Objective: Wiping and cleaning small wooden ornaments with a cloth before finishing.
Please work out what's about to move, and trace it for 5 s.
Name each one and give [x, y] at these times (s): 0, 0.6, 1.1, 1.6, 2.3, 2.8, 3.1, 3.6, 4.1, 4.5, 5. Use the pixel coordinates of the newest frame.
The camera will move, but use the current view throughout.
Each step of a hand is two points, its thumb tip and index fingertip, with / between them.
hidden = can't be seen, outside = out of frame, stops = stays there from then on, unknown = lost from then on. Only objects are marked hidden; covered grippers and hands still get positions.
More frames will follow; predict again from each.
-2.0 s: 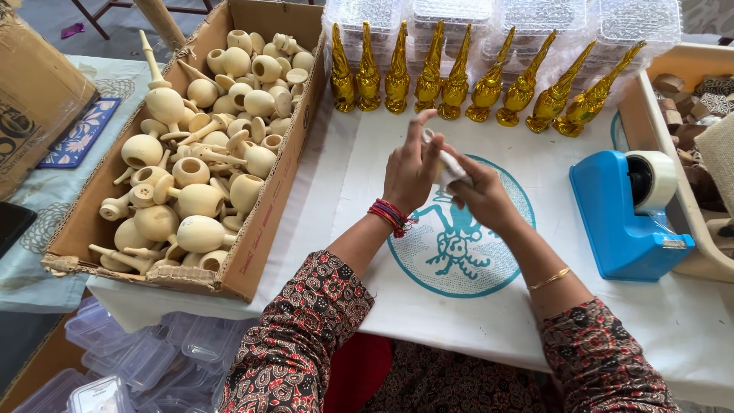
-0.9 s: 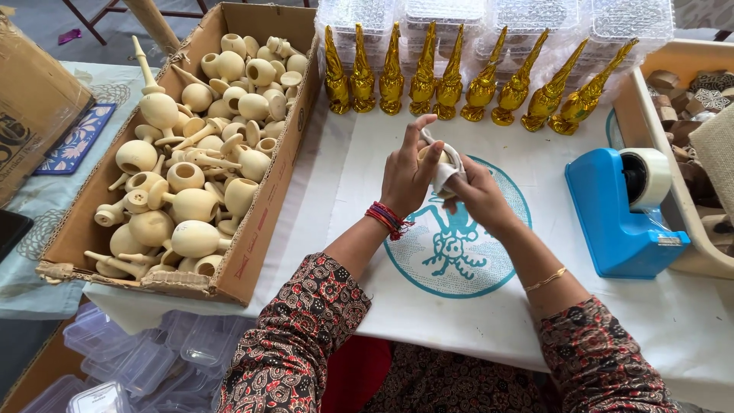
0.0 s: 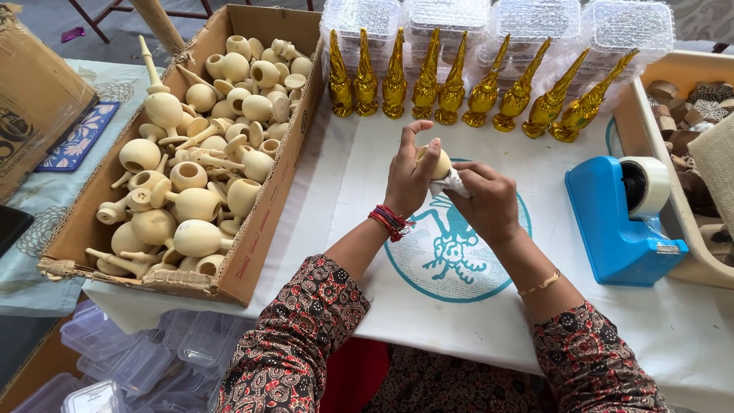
wooden goblet-shaped ornament: [436, 164] [436, 164] [452, 171] [462, 165] [458, 173] [469, 165] [472, 168] [467, 168] stops
small white cloth: [455, 182] [454, 164] [478, 161] [486, 162] [485, 161] [500, 155] [498, 154] [492, 158] [488, 159] [496, 158] [495, 162]
left hand: [435, 142]/[428, 124] [421, 139]/[440, 154] [453, 156]/[453, 153] [474, 182]/[469, 148] [476, 173]/[469, 158] [484, 178]/[473, 150] [479, 186]/[478, 146] [479, 183]/[473, 139] [484, 191]/[476, 141] [483, 178]/[474, 162] [481, 186]/[469, 150]
right hand: [444, 188]/[452, 179] [449, 179]/[452, 150] [473, 157]/[472, 151] [484, 155]/[471, 156] [482, 159]/[475, 153] [496, 153]/[486, 147] [494, 153]/[485, 145] [491, 157]/[477, 157] [487, 158]/[477, 173] [488, 155]/[489, 148] [490, 161]/[479, 162]

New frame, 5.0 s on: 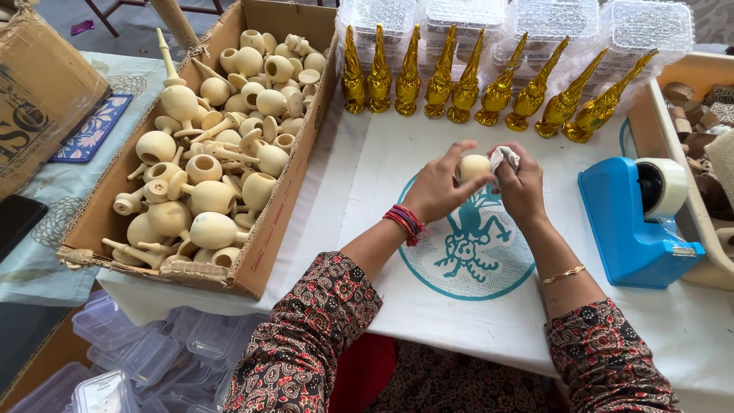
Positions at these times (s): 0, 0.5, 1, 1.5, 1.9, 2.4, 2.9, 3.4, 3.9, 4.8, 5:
wooden goblet-shaped ornament: [476, 170] [481, 167] [476, 176] [486, 167] [461, 148] [464, 175] [478, 175] [453, 173] [444, 168] [469, 185] [453, 176]
small white cloth: [503, 158] [507, 158] [500, 162] [505, 155] [487, 161] [478, 178] [498, 169] [475, 179] [463, 176] [487, 181] [468, 181]
left hand: [489, 182]/[477, 146] [489, 188]/[488, 149] [478, 192]/[489, 158] [492, 191]/[491, 144] [467, 153]/[461, 129] [470, 167]/[469, 135] [486, 181]/[473, 158] [456, 157]/[460, 170] [450, 151]/[448, 160] [476, 188]/[474, 163] [453, 150]/[459, 150]
right hand: [499, 157]/[487, 158] [506, 157]/[490, 157] [497, 159]/[483, 162] [496, 155]/[484, 168] [493, 149]/[481, 155] [472, 163]/[466, 163] [501, 149]/[482, 164] [469, 168]/[470, 160] [464, 161]/[457, 169] [482, 155]/[468, 175] [465, 163]/[457, 176]

